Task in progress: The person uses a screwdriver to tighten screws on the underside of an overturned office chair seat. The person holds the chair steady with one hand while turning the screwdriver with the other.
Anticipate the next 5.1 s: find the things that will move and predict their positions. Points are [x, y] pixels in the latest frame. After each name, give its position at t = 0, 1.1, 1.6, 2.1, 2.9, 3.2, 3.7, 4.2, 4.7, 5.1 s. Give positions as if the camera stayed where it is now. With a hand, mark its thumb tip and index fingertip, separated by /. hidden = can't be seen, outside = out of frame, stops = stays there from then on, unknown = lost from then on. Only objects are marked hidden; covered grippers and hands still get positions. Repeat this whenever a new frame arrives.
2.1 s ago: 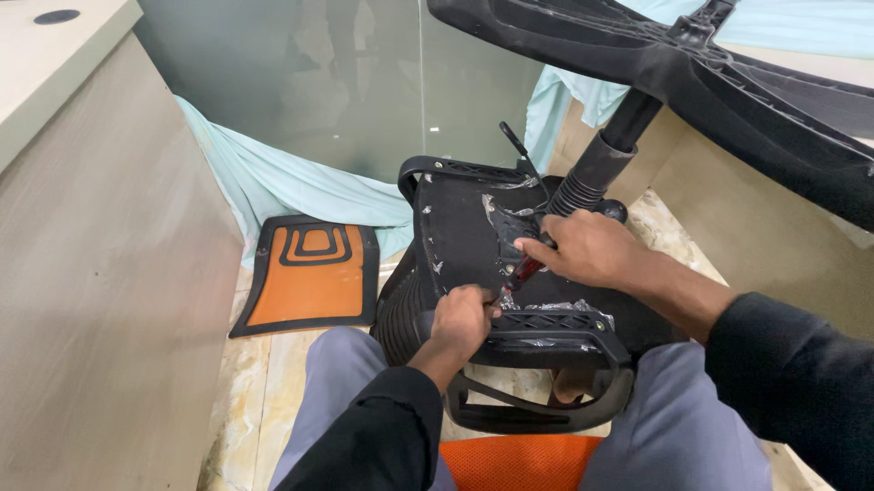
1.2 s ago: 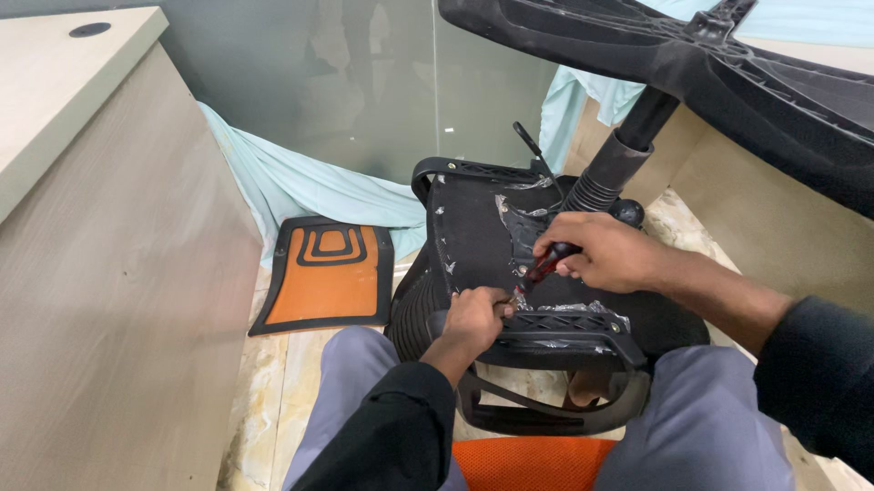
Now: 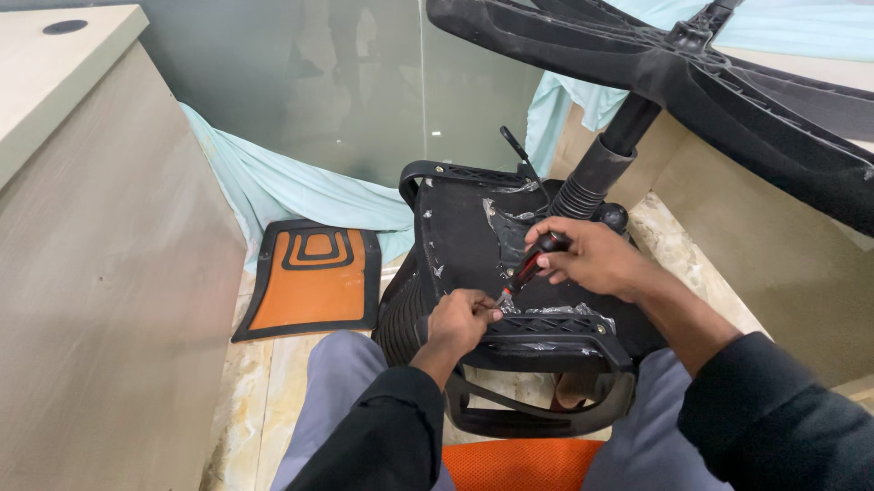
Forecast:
right hand: [537, 255]/[526, 240] [517, 255]/[506, 222] [520, 247]/[530, 234] [514, 239]/[543, 239] [511, 250]/[500, 213] [519, 240]/[546, 235] [513, 245]/[526, 227] [531, 250]/[520, 222] [519, 254]/[511, 226] [508, 239]/[534, 225]

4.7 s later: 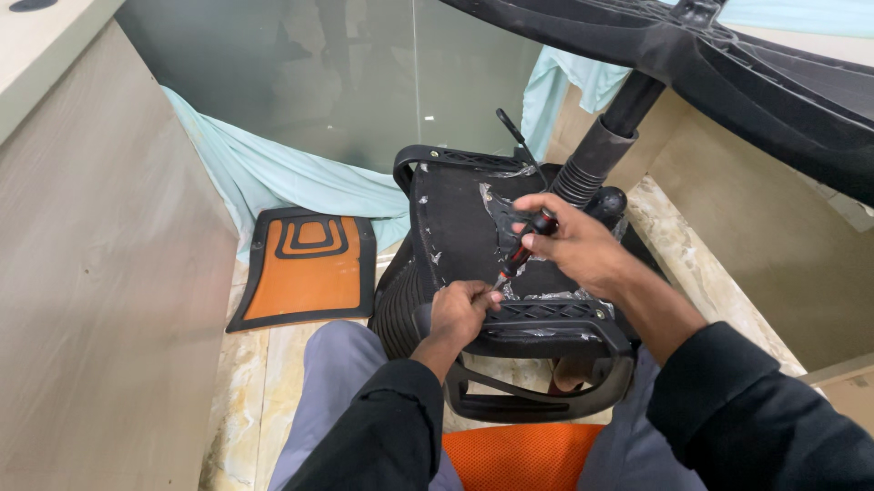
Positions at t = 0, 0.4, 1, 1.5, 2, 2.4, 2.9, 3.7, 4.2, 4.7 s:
right hand: [524, 241]/[516, 212] [513, 226]/[540, 210] [507, 184]/[506, 205] [494, 209]/[480, 230] [506, 171]/[510, 218] [492, 201]/[487, 210] [503, 179]/[517, 214] [502, 172]/[518, 214] [514, 182]/[522, 220] [535, 186]/[528, 217]

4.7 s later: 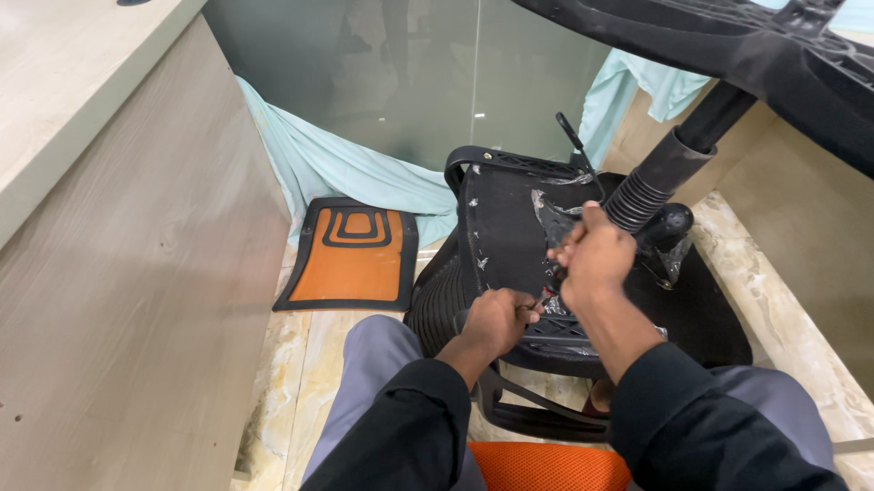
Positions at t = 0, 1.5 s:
left hand: [539, 313]/[540, 310] [520, 324]/[526, 317]
right hand: [589, 200]/[580, 233] [560, 216]/[574, 242]

